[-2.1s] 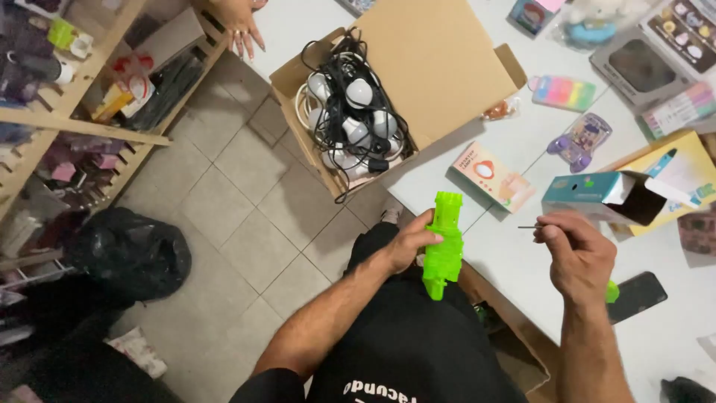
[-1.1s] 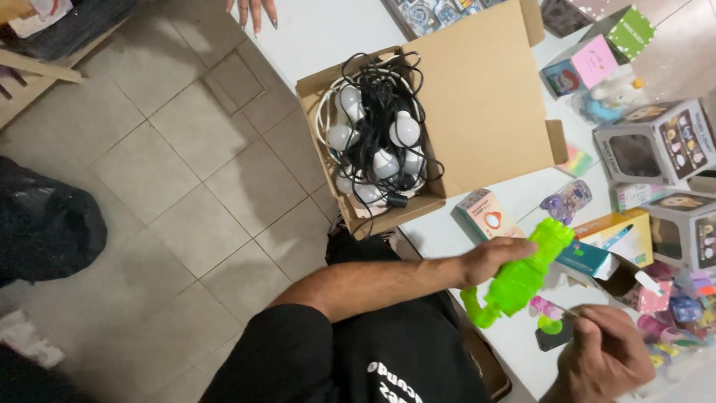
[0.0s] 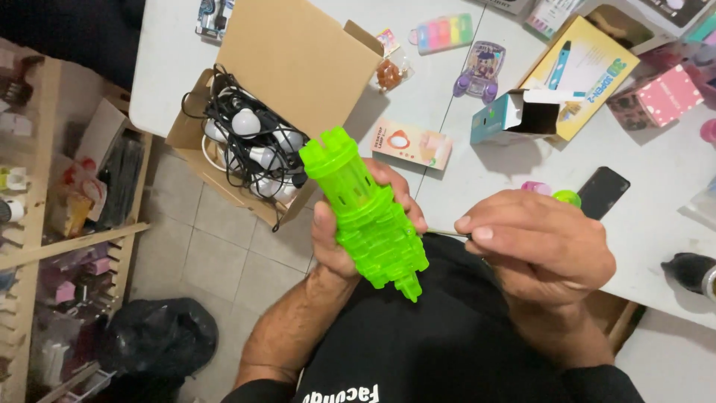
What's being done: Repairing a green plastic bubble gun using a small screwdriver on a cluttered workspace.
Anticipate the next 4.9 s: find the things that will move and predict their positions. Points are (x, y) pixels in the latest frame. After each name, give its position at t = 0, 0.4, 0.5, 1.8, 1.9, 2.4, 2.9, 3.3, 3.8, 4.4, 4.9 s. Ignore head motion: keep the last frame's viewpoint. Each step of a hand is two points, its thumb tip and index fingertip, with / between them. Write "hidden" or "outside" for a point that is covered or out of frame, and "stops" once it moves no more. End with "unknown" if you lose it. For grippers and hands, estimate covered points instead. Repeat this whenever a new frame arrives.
green plastic bubble gun: (367, 217) (373, 211) (374, 214) (378, 219) (380, 219) (382, 214) (387, 204) (391, 203) (378, 195) (377, 207) (380, 190)
small black-handled screwdriver: (456, 235) (452, 233) (451, 232) (456, 206) (454, 206) (447, 205) (442, 214) (436, 215) (433, 200) (437, 207) (431, 194)
left hand: (323, 210)/(384, 185) (334, 215)/(387, 181) (339, 229)/(388, 184) (394, 254)/(377, 189) (398, 257)/(381, 192) (392, 249)/(375, 182) (371, 205)/(397, 177) (369, 189)/(407, 184) (353, 192)/(382, 165) (382, 235)/(372, 178) (345, 177)/(384, 162)
right hand: (465, 244)/(478, 231) (457, 240)/(474, 233) (458, 243)/(469, 230) (458, 211)/(468, 207) (457, 213)/(469, 203) (454, 211)/(465, 214) (438, 227)/(470, 215) (453, 230)/(446, 215) (440, 212)/(431, 192) (441, 216)/(455, 211) (461, 206)/(435, 188)

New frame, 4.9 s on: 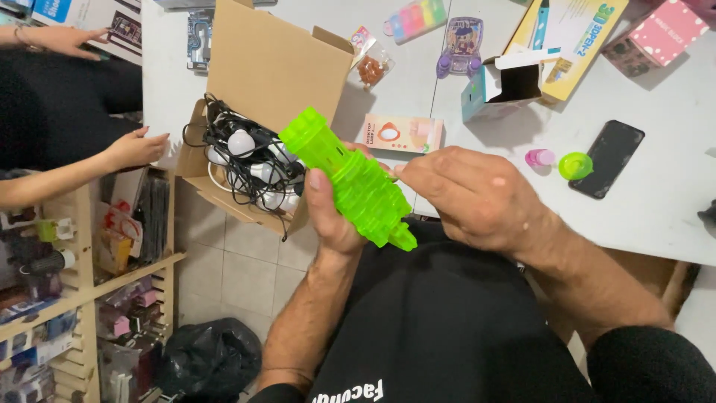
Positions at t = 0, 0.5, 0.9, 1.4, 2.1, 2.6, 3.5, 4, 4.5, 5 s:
green plastic bubble gun: (352, 181) (349, 185) (352, 187) (350, 188) (347, 190) (357, 186) (355, 151) (351, 147) (360, 133) (356, 179)
small black-handled screwdriver: (396, 177) (414, 182) (413, 180) (412, 179) (407, 187) (403, 190) (398, 148) (393, 154) (460, 128) (474, 143)
left hand: (314, 174)/(353, 154) (322, 188)/(353, 153) (345, 205)/(353, 156) (341, 208)/(353, 159) (335, 206)/(348, 160) (329, 178)/(361, 156) (338, 149)/(327, 117) (332, 146)/(325, 106) (375, 159)/(335, 67) (380, 242)/(344, 120)
right hand: (426, 183)/(400, 170) (422, 190)/(423, 180) (418, 190)/(424, 181) (420, 188)/(424, 175) (418, 193)/(420, 192) (428, 215)/(400, 196) (404, 151)/(412, 140) (403, 159)/(398, 159) (478, 139)/(469, 128) (496, 159)/(490, 128)

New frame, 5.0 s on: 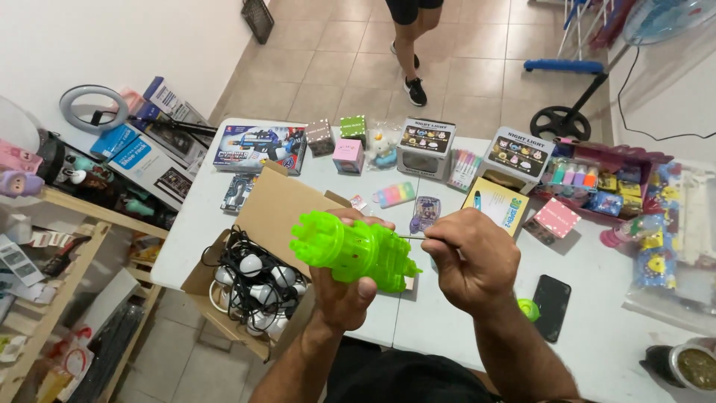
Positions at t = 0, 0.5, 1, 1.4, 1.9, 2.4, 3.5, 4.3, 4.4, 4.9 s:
green plastic bubble gun: (358, 251) (356, 257) (361, 251) (354, 247) (367, 263) (377, 264) (382, 301) (376, 286) (379, 284) (393, 282)
small black-handled screwdriver: (416, 237) (412, 240) (398, 244) (387, 238) (400, 250) (407, 252) hidden (466, 288) stops
left hand: (368, 284)/(354, 223) (370, 292)/(351, 229) (365, 275)/(355, 218) (335, 248)/(342, 206) (357, 259)/(356, 224) (368, 258)/(365, 227) (372, 282)/(383, 286) (377, 293)/(371, 269) (383, 294)/(375, 269) (399, 299)/(389, 269)
right hand: (425, 243)/(424, 232) (420, 246)/(417, 235) (410, 251)/(407, 243) (395, 244)/(390, 242) (411, 248)/(405, 242) (416, 249)/(410, 237) (445, 297)/(449, 290) (400, 290)/(396, 289) (401, 288)/(397, 287) (402, 297)/(400, 296)

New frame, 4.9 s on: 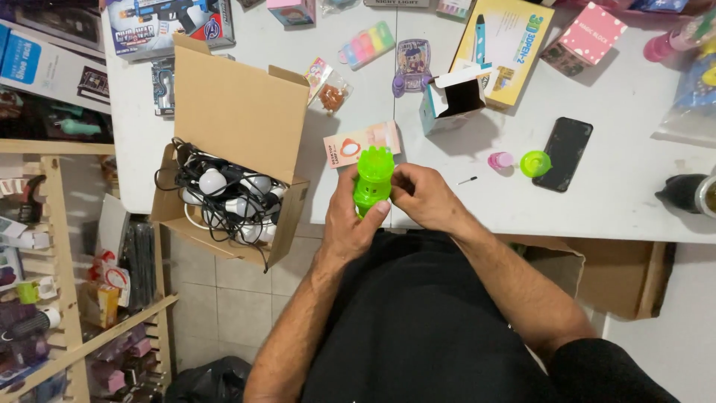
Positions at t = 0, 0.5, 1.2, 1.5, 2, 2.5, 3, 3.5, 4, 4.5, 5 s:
green plastic bubble gun: (374, 182) (389, 192) (397, 199) (389, 194) (389, 194) (368, 187) (369, 198) (368, 196) (367, 201) stops
left hand: (384, 204)/(367, 166) (400, 211)/(383, 176) (411, 227)/(394, 183) (409, 223)/(389, 178) (409, 222)/(386, 172) (368, 195)/(364, 162) (353, 172)/(383, 173) (353, 184)/(363, 161) (351, 183)/(367, 168) (372, 187)/(373, 162) (360, 188)/(377, 174)
right hand: (391, 188)/(388, 187) (395, 196)/(394, 199) (417, 199)/(406, 199) (399, 193)/(387, 181) (396, 186)/(393, 182) (393, 182)/(391, 183) (387, 202)/(389, 197) (387, 201)/(395, 199) (386, 203)/(389, 203) (393, 199)/(401, 204) (392, 204)/(404, 210)

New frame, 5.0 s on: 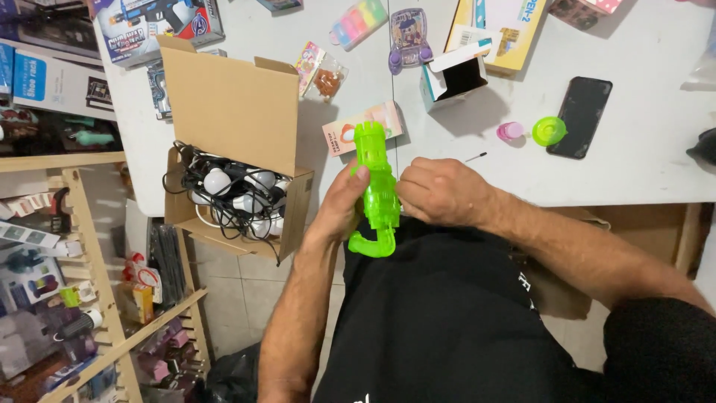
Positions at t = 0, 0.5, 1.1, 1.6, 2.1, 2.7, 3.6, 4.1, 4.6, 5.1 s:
left hand: (363, 175)/(380, 159) (367, 171)/(385, 154) (365, 169)/(384, 150) (366, 171)/(384, 155) (368, 175)/(382, 153) (378, 170)/(390, 158) (376, 166)/(386, 153) (371, 167)/(385, 149) (396, 200)/(383, 163) (365, 176)/(379, 156)

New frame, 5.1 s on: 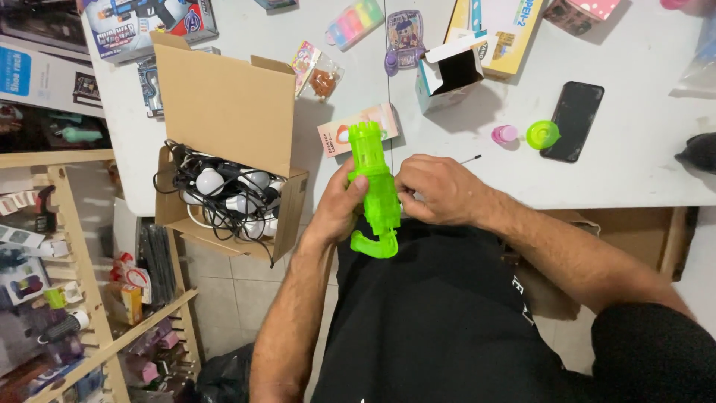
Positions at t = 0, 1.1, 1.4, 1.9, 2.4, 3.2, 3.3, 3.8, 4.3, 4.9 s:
green plastic bubble gun: (375, 188) (389, 184) (391, 180) (396, 181) (392, 183) (390, 182) (389, 182) (392, 181) (388, 181) (392, 185)
left hand: (361, 178)/(375, 157) (385, 154)/(399, 150) (389, 144)/(399, 149) (393, 141)/(400, 148) (384, 153)/(399, 152) (389, 154)/(400, 150) (387, 152)/(398, 147) (398, 148)/(404, 149) (389, 146)/(393, 145) (394, 154)/(403, 152)
right hand: (397, 190)/(405, 192) (405, 189)/(405, 193) (406, 189)/(414, 185) (415, 188)/(422, 183) (414, 188)/(420, 185) (410, 191)/(415, 183) (409, 189)/(415, 180) (411, 186)/(415, 186) (410, 188)/(415, 179) (411, 189)/(419, 194)

